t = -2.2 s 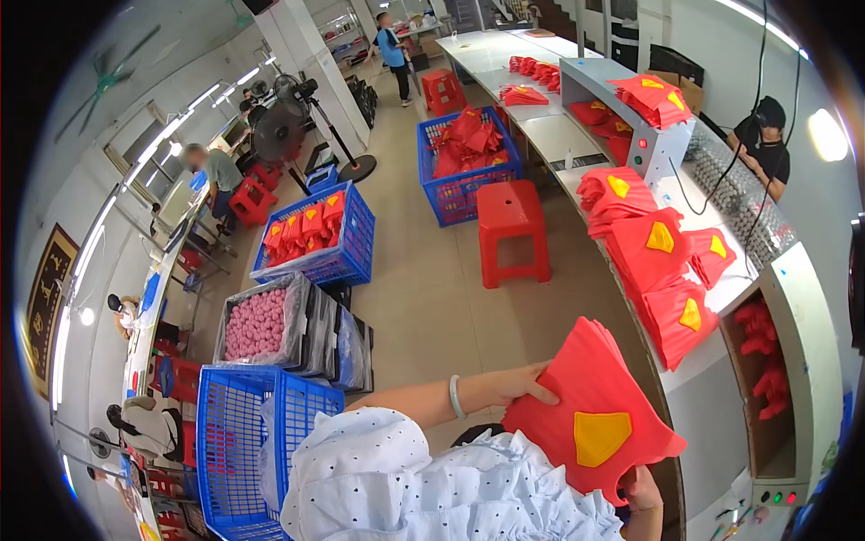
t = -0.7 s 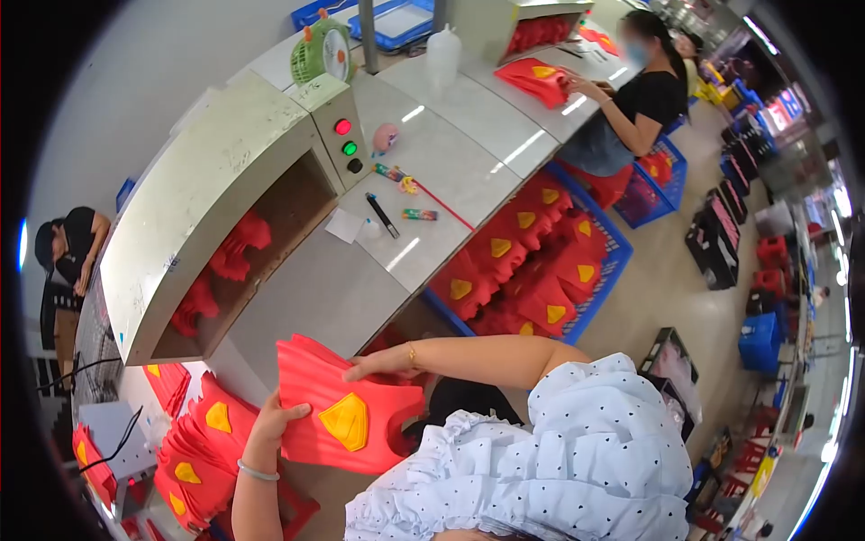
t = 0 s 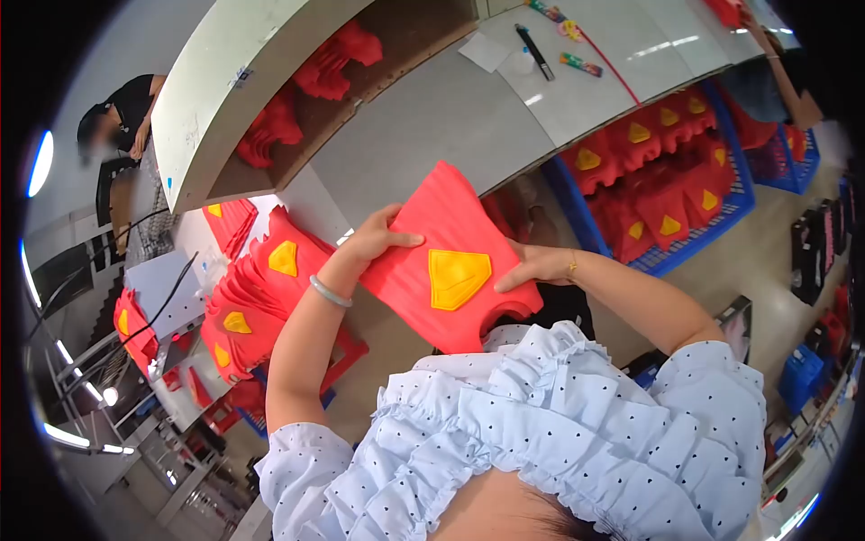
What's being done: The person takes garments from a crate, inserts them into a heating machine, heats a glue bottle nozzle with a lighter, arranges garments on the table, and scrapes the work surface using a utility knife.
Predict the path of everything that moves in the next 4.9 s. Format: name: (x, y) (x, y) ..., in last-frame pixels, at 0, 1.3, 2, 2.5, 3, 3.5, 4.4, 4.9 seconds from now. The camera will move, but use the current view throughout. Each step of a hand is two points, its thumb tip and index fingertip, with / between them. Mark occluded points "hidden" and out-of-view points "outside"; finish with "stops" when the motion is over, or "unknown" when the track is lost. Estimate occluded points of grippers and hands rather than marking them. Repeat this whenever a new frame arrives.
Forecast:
stack of red capes with yellow emblem: (449, 264) (435, 89) (429, 107) (434, 77) (421, 42) (404, 29) (400, 32) (409, 16)
left hand: (422, 237)/(419, 213) (347, 73)/(343, 61) (380, 126)/(371, 132) (378, 98)/(391, 95) (370, 52)/(364, 49) (345, 44)/(353, 42) (350, 15)/(333, 11) (362, 83)/(351, 72)
right hand: (496, 291)/(475, 249) (486, 112)/(469, 96) (473, 120)/(456, 103) (475, 97)/(467, 76) (448, 59)/(452, 34) (434, 30)/(415, 29) outside (415, 44)/(432, 26)

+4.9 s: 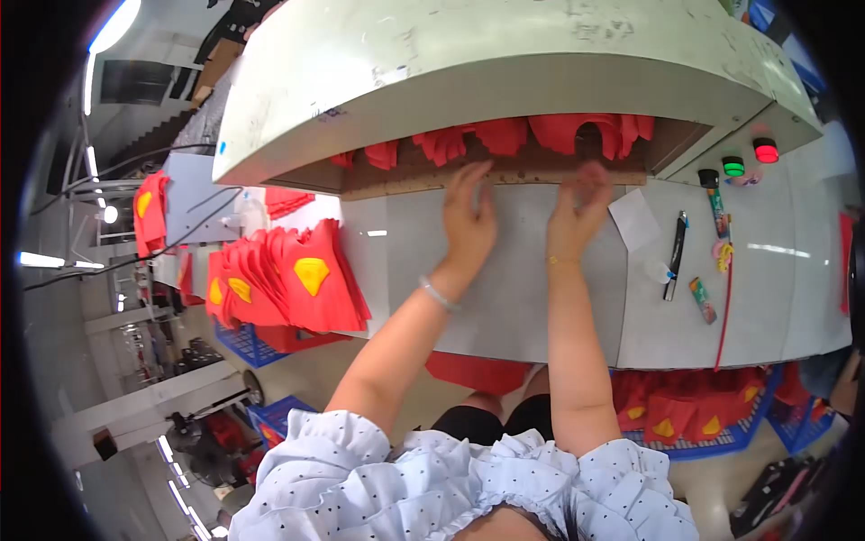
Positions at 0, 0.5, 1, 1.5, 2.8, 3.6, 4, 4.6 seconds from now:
stack of red capes with yellow emblem: (589, 133) (535, 115) (541, 92) (536, 103) (575, 125) stops
left hand: (485, 181)/(482, 157) (470, 198)/(449, 170) (470, 200)/(453, 171) (472, 203)/(455, 173) (417, 425)/(419, 415) unknown
right hand: (572, 176)/(605, 165) (557, 90)/(550, 87) (534, 83)/(524, 68) (506, 113)/(515, 110) (479, 478)/(483, 456) (544, 513)/(554, 506) (540, 512)/(547, 506) (459, 492)/(467, 487)

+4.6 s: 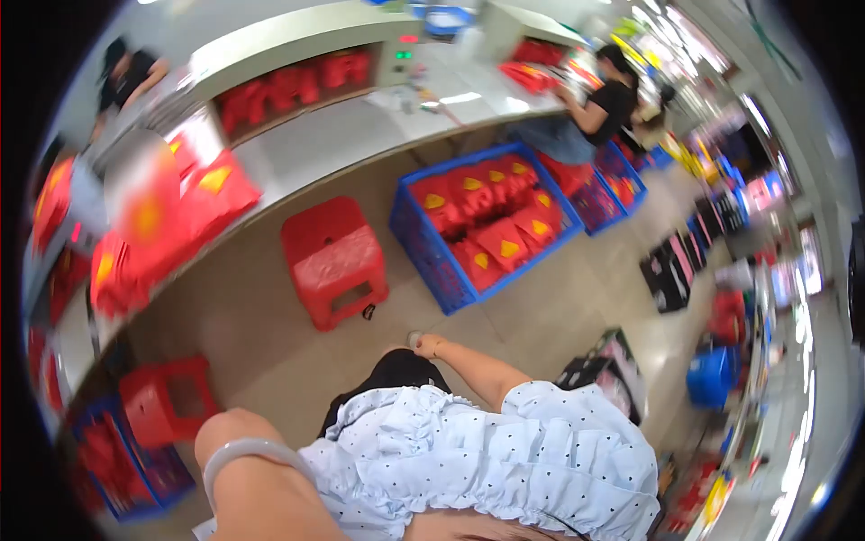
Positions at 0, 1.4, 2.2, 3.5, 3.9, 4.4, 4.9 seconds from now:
right hand: (416, 355)/(418, 352) (186, 455)/(188, 449) (97, 456)/(98, 452) unknown

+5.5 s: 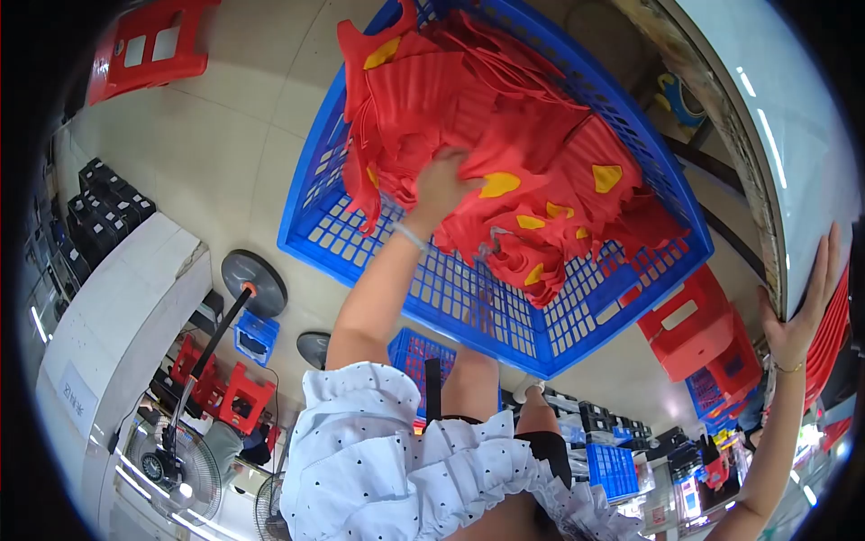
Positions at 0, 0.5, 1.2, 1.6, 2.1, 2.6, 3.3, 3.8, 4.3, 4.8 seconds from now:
stack of red capes with yellow emblem: hidden hidden (539, 487) (580, 539) outside (656, 516) (707, 503) (730, 482) (761, 448) (774, 410)
stack of red capes with yellow emblem: hidden hidden hidden hidden outside (647, 513) (716, 497) (734, 481) (759, 469) (780, 416)
left hand: (480, 186)/(465, 156) (425, 122)/(401, 108) (487, 493)/(510, 494) outside outside (660, 523)/(662, 525) (712, 505)/(712, 501) (743, 479)/(743, 477) (763, 465)/(765, 462) (782, 422)/(783, 413)
right hand: (784, 284)/(824, 231) (781, 284)/(822, 233) (759, 377)/(836, 355) (610, 522)/(617, 508) (642, 535)/(643, 531) (646, 512)/(645, 509) (709, 503)/(714, 497) (734, 482)/(735, 479) (758, 454)/(759, 448) (773, 414)/(776, 408)

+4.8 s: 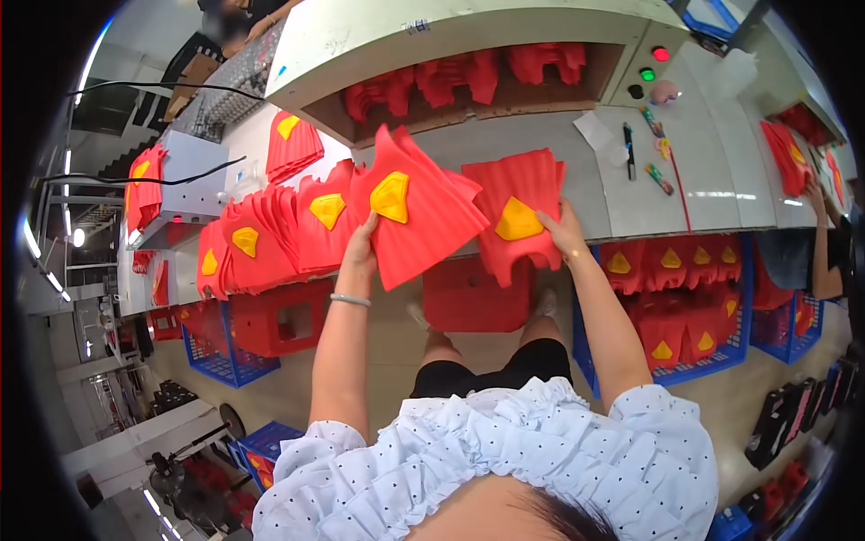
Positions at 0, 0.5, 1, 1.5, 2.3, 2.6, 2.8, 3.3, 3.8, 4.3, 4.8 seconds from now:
stack of red capes with yellow emblem: (516, 210) (515, 192) (516, 212) (528, 210) (520, 200) (527, 198) (539, 177) (465, 156) (402, 120) (367, 85) (384, 87)
left hand: (374, 211)/(385, 204) (432, 205)/(422, 175) (464, 239)/(462, 209) (444, 259)/(442, 241) (449, 287)/(450, 270) (423, 304)/(438, 294) (385, 172)/(402, 151) (372, 73)/(369, 59) (384, 115)/(382, 107) (394, 103)/(375, 83) (380, 94)/(368, 71)
right hand: (537, 210)/(550, 194) (557, 209)/(573, 183) (540, 203)/(550, 193) (548, 199)/(561, 192) (552, 211)/(561, 188) (556, 220)/(566, 190) (575, 200)/(583, 168) (504, 156)/(497, 131) (424, 103)/(421, 85) (375, 50)/(375, 34) (366, 50)/(369, 41)

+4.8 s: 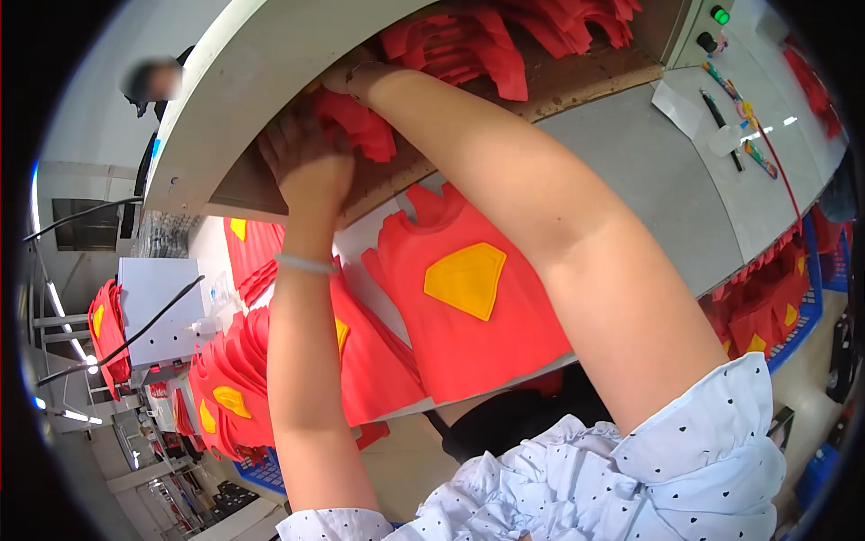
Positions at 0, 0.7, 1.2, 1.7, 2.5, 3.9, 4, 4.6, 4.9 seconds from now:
stack of red capes with yellow emblem: (345, 119) (302, 134) (324, 117) stops
stack of red capes with yellow emblem: (466, 291) (487, 296) (493, 285) (552, 294) (585, 270) (519, 147) (481, 87) (400, 66) (466, 44)
left hand: (340, 131)/(307, 98) (347, 166)/(322, 120) (400, 237)/(410, 232) (562, 225)/(557, 148) (555, 371)/(563, 349) (472, 194)/(441, 147) (425, 115)/(413, 91) (409, 124)/(376, 77) (411, 82)/(408, 26)
right hand: (296, 68)/(299, 57) (522, 274)/(513, 227) (511, 251)/(516, 192) (630, 301)/(602, 243) (622, 229)/(623, 199) (615, 162)/(604, 117) (567, 78)/(562, 52) (396, 14)/(400, 1) (498, 65)/(496, 30)

